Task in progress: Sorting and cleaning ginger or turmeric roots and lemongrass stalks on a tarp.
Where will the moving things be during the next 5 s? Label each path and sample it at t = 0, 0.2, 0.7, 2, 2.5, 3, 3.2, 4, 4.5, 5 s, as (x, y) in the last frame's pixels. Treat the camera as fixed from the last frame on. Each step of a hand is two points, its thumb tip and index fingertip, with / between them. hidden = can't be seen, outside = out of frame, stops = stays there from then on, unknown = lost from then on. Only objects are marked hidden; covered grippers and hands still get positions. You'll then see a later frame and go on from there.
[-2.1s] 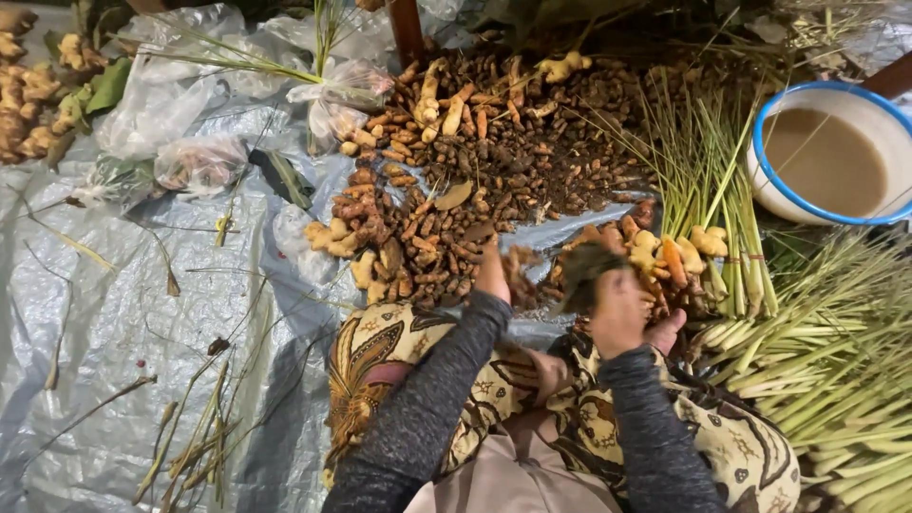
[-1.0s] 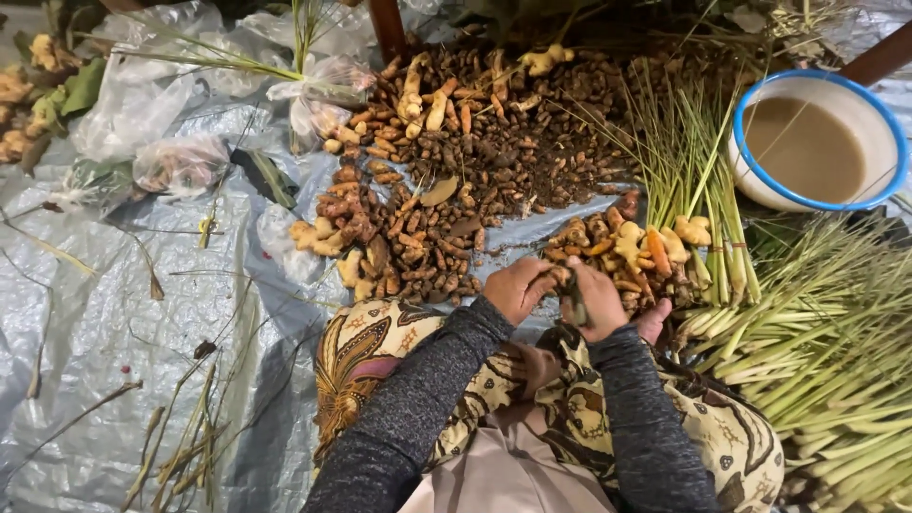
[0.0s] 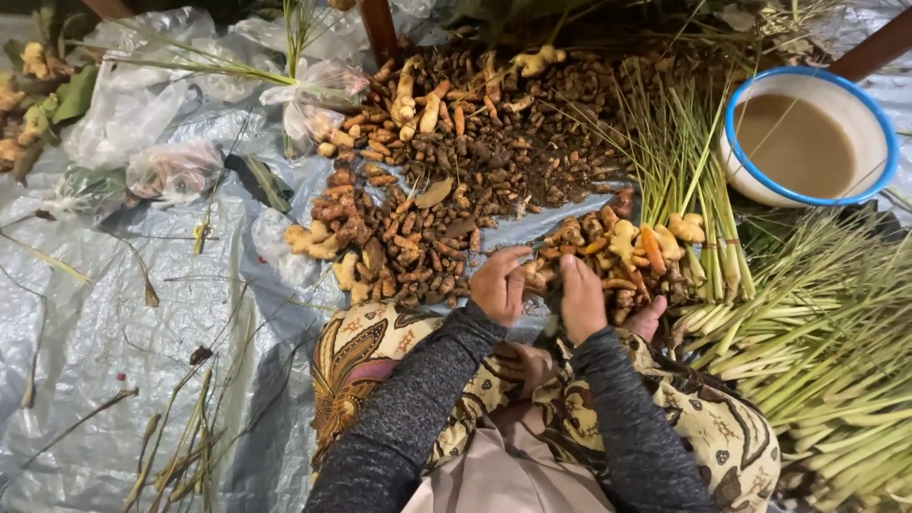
dark green scouring pad: (559, 282) (567, 281) (563, 279) (573, 285) (521, 292) (581, 280) (567, 271) (537, 287) (550, 279) (731, 269)
large knobbly turmeric root: (537, 275) (537, 278) (523, 279) (547, 279) (520, 269) (546, 270) (534, 263) (534, 277) (525, 276) (715, 248)
left hand: (522, 267)/(528, 255) (508, 261)/(515, 237) (499, 246)/(525, 260) (518, 275)/(550, 252) (502, 255)/(530, 267) (530, 266)/(519, 235) (527, 264)/(521, 241) (528, 285)/(535, 264) (519, 285)/(517, 246) (531, 297)/(540, 285)
right hand: (571, 260)/(563, 262) (587, 258)/(573, 253) (588, 263)/(586, 246) (587, 257)/(582, 257) (526, 273)/(515, 270) (592, 264)/(597, 256) (574, 283)/(577, 256) (547, 266)/(547, 262) (533, 274)/(543, 269) (710, 252)/(726, 259)

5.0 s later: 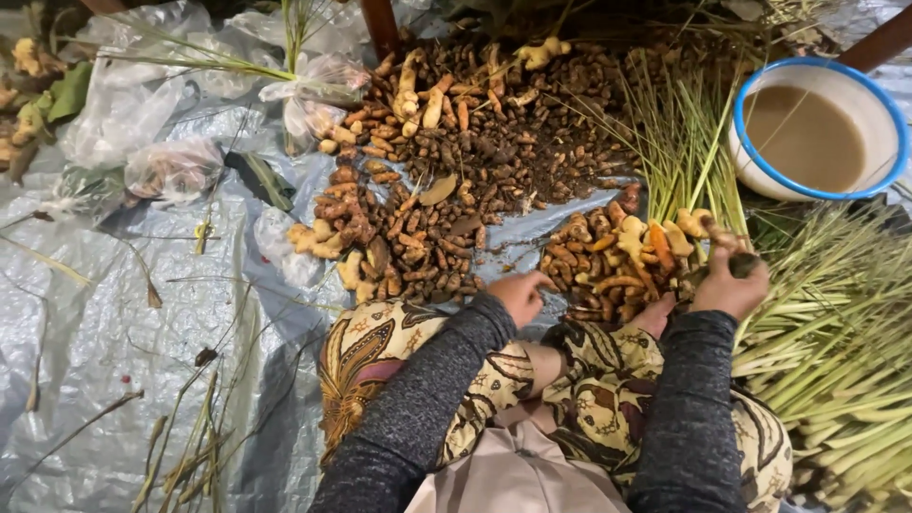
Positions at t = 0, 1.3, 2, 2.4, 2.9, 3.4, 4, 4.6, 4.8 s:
dark green scouring pad: (741, 264) (689, 260) (544, 275) (554, 265) (570, 279) (569, 273) (562, 267) (571, 277) (549, 270)
large knobbly turmeric root: (724, 242) hidden (693, 244) stops
slender orange-brown turmeric root: hidden (415, 206) (523, 283) (535, 272) (540, 272) (551, 276) (541, 269) (545, 273) (536, 276)
left hand: (538, 293)/(547, 281) (422, 206)/(423, 200) (533, 281)/(528, 269) (535, 274)/(531, 250) (537, 276)/(534, 251) (539, 280)/(539, 261) (537, 273)/(539, 259) (538, 274)/(541, 264) (540, 280)/(542, 275)
right hand: (720, 247)/(736, 254) (717, 247)/(722, 224) (535, 271)/(545, 260) (565, 258)/(564, 249) (576, 254)/(570, 248) (577, 251)/(566, 259) (578, 255)/(568, 242) (584, 248)/(574, 252) (546, 264)/(544, 259)

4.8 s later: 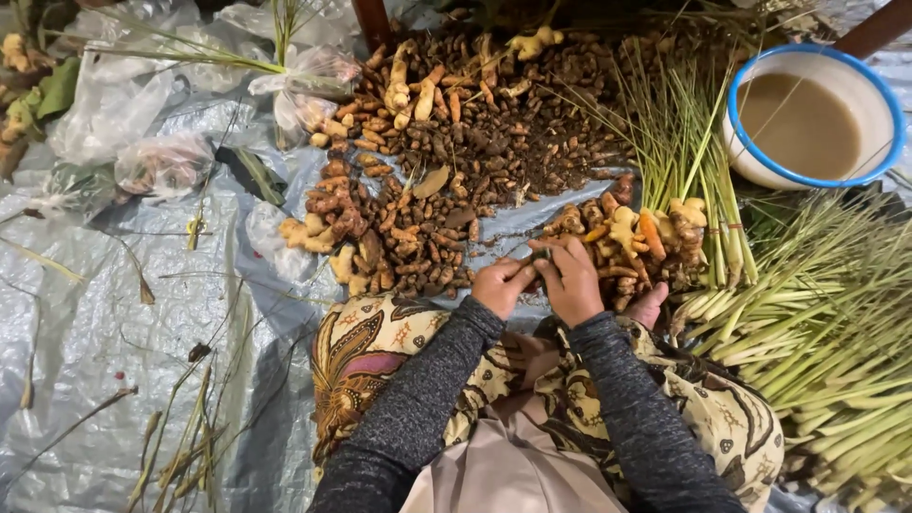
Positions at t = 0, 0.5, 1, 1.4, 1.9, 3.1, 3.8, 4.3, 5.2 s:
dark green scouring pad: (543, 258) (560, 262) (573, 264) (573, 255) (577, 254) (568, 270) (543, 269) (565, 265) (560, 265)
slender orange-brown turmeric root: (530, 265) (538, 258) (541, 261) (549, 271) (552, 269) (541, 261) (523, 264) (535, 260) (534, 263)
left hand: (535, 269)/(537, 264) (533, 265)/(536, 256) (530, 261)/(533, 254) (537, 268)/(541, 265) (545, 272)/(547, 264) (538, 264)/(535, 243) (531, 263)/(527, 243) (528, 264)/(529, 247) (539, 268)/(537, 258)
right hand: (540, 252)/(538, 247) (565, 242)/(557, 242) (583, 238)/(569, 243) (570, 243)/(565, 250) (572, 240)/(569, 248) (578, 243)/(568, 243) (545, 254)/(536, 238) (572, 247)/(563, 246) (553, 247)/(554, 257)

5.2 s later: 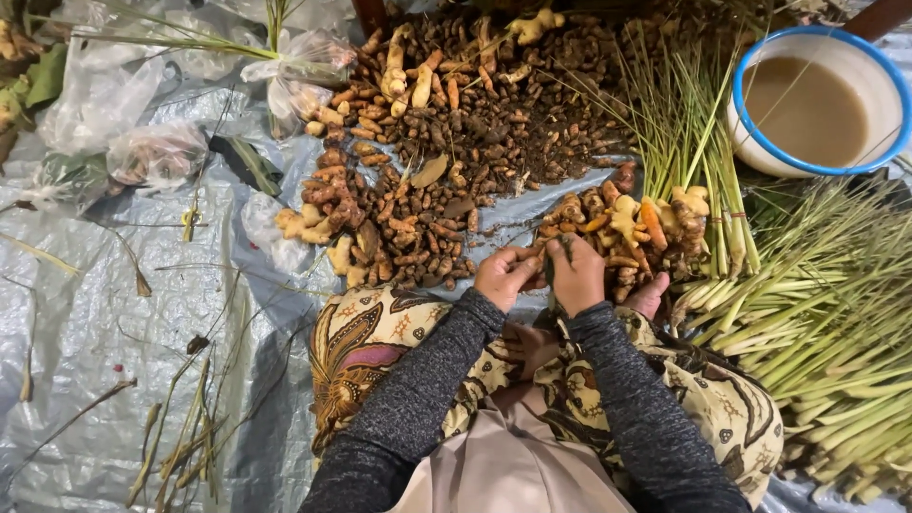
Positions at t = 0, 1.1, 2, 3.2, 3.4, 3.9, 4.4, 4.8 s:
left hand: (537, 261)/(535, 250) (538, 257)/(537, 251) (530, 252)/(531, 243) (539, 258)/(536, 248) (532, 254)/(521, 234) (541, 261)/(535, 261) (524, 255)/(526, 259) (526, 262)/(528, 268)
right hand: (551, 239)/(552, 249) (539, 250)/(536, 235) (567, 237)/(562, 238) (565, 246)/(563, 263) (548, 247)/(550, 252) (566, 241)/(562, 256) (554, 245)/(553, 248) (550, 260)/(561, 257)

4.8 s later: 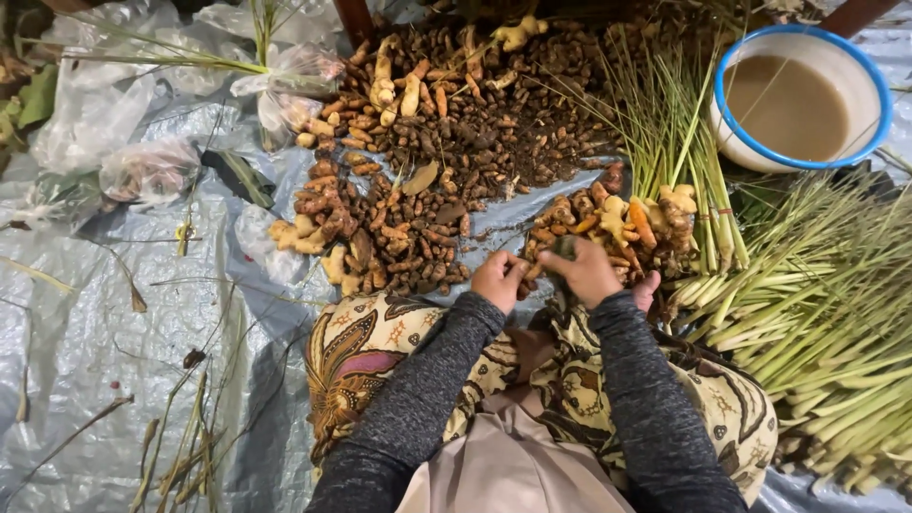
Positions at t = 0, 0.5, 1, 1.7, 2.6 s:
dark green scouring pad: (564, 252) (612, 241) (618, 234) (648, 221) (533, 256)
small brown turmeric root: hidden hidden hidden (404, 230) (511, 269)
left hand: (516, 262)/(519, 267) (523, 279)/(526, 272) (536, 301)/(531, 293) (440, 231)/(434, 221) (511, 269)/(515, 273)
right hand: (539, 258)/(550, 256) (595, 250)/(612, 245) (601, 236)/(620, 237) (637, 213)/(658, 203) (525, 247)/(529, 245)

